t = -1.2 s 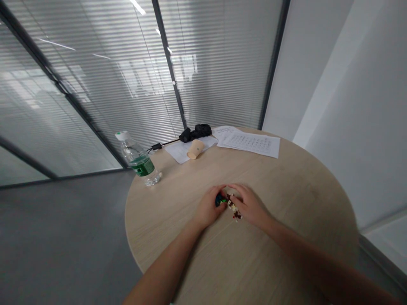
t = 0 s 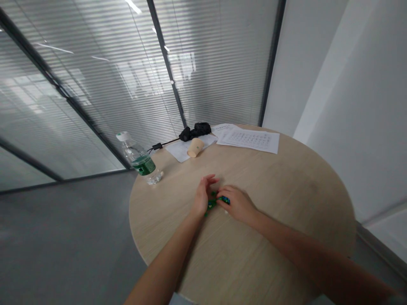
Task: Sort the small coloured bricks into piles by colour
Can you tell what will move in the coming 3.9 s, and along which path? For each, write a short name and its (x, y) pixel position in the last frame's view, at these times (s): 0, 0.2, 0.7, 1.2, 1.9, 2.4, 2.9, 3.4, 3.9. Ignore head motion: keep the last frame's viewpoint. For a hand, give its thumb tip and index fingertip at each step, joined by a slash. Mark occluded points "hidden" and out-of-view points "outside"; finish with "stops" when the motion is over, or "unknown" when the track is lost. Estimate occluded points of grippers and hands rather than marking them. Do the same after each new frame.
pile of small coloured bricks: (218, 202) (223, 201) (218, 202) (222, 203) (215, 204) (216, 201) (218, 201) (204, 204) (204, 199)
left hand: (202, 177)/(214, 177) (211, 182)/(217, 182) (208, 180)/(215, 176) (214, 194)/(212, 184) (209, 193)/(208, 181) (222, 214)/(217, 181) (220, 203)/(225, 197) (198, 188)/(202, 182) (196, 185)/(203, 179)
right hand: (218, 201)/(216, 200) (226, 195)/(222, 194) (218, 204)/(215, 200) (229, 199)/(225, 192) (218, 192)/(213, 191) (218, 198)/(210, 189) (226, 197)/(218, 187) (200, 208)/(197, 194) (197, 216)/(198, 191)

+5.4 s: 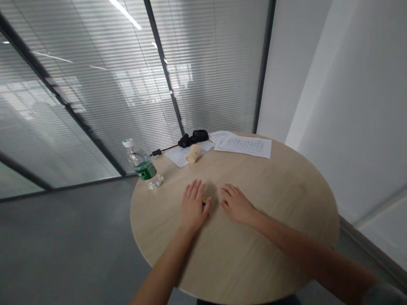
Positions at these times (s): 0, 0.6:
pile of small coloured bricks: (203, 202) (192, 205)
left hand: (211, 199)/(209, 186) (226, 211)/(220, 194)

